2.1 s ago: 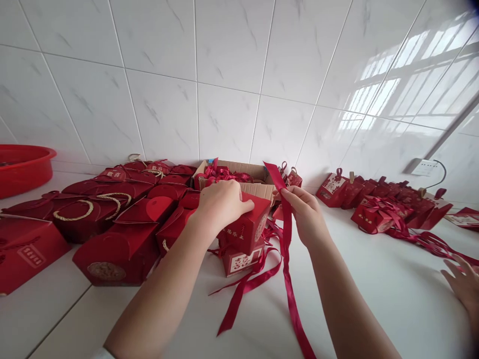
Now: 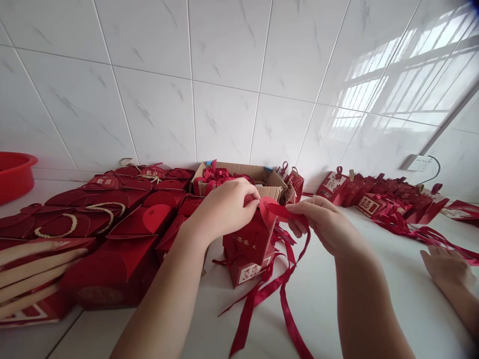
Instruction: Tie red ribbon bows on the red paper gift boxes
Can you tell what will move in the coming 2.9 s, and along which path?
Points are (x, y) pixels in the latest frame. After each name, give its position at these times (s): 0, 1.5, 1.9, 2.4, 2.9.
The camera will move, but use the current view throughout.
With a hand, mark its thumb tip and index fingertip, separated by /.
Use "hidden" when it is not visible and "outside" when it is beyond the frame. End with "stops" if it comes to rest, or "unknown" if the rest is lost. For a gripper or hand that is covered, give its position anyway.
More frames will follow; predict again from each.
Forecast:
red satin ribbon: (301, 249) (275, 244) (281, 225) (277, 250) (278, 260)
left hand: (259, 201)/(260, 209) (266, 184)/(267, 190) (250, 201)/(246, 202) (251, 191)/(249, 192) (260, 189)/(257, 193)
right hand: (286, 204)/(302, 233) (278, 196)/(270, 202) (320, 178)/(305, 185) (265, 199)/(261, 219) (260, 201)/(259, 218)

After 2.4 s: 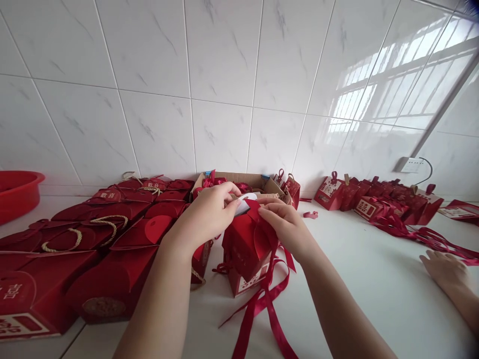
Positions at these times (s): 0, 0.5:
red satin ribbon: (271, 254) (272, 264)

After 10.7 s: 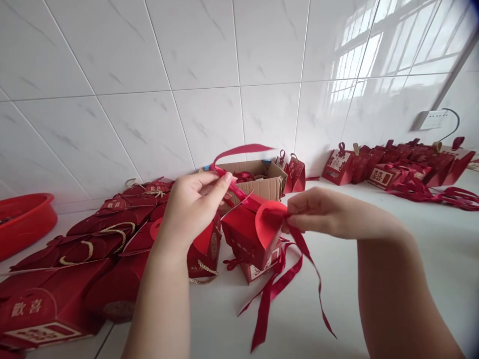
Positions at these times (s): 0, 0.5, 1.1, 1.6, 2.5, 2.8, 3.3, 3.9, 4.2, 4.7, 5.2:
red paper gift box with red cord handles: (253, 232) (252, 234) (252, 232) (254, 226) (248, 232) (248, 233) (252, 241) (282, 324) (265, 257) (250, 247) (255, 272)
red satin ribbon: (258, 202) (250, 202) (251, 199) (251, 188) (244, 200) (245, 198) (248, 205) (273, 262) (254, 217) (249, 218) (260, 231)
left hand: (233, 179)/(238, 183) (210, 166)/(219, 177) (203, 158)/(209, 175) (194, 154)/(199, 170) (189, 159)/(192, 168) (186, 156)/(185, 164) (189, 154)/(187, 161) (231, 193)/(224, 201) (221, 177)/(216, 183) (217, 176)/(213, 179) (241, 185)/(237, 193)
right hand: (287, 225)/(297, 231) (293, 189)/(281, 179) (304, 165)/(308, 163) (329, 144)/(326, 152) (337, 144)/(335, 152) (349, 142)/(343, 148) (370, 131)/(361, 142) (353, 138)/(346, 154) (325, 149)/(324, 162) (319, 152)/(321, 167) (313, 155)/(306, 166)

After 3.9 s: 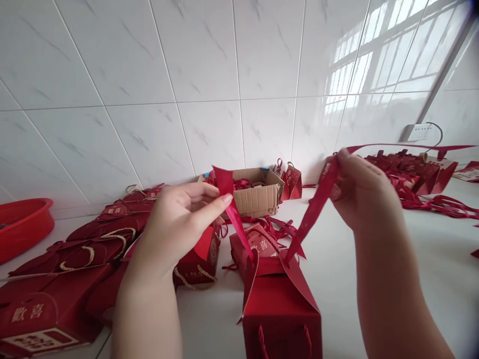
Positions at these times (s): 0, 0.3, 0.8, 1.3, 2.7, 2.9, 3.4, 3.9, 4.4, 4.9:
red paper gift box with red cord handles: (278, 311) (263, 258) (250, 248) (256, 269) stops
red satin ribbon: (271, 261) (254, 222) (249, 223) (259, 234) (254, 238) (253, 239) (253, 239) (255, 239) (260, 196) (260, 202)
left hand: (233, 199)/(227, 206) (224, 185)/(218, 190) (220, 184)/(216, 186) (242, 192)/(238, 199) (228, 174)/(229, 182) (229, 174)/(230, 182) (228, 173)/(227, 180) (234, 175)/(233, 182) (266, 193)/(258, 194) (271, 197)/(260, 191)
right hand: (339, 152)/(334, 165) (317, 160)/(317, 172) (312, 163)/(314, 176) (306, 166)/(300, 175) (287, 176)/(282, 189) (290, 176)/(283, 189) (284, 178)/(281, 192) (287, 176)/(282, 186) (268, 191)/(259, 191) (269, 197)/(261, 203)

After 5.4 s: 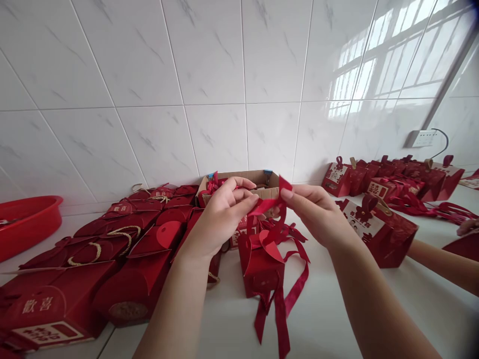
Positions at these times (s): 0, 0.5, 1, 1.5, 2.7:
red satin ribbon: (266, 207) (266, 212) (260, 202) (252, 241) (256, 249)
left hand: (263, 194)/(258, 189) (260, 190)/(263, 197) (234, 195)/(228, 198) (207, 234)/(208, 227) (236, 256)/(230, 252)
right hand: (282, 192)/(278, 215) (274, 204)/(270, 219) (287, 190)/(289, 207) (304, 215)/(300, 208) (279, 250)/(287, 248)

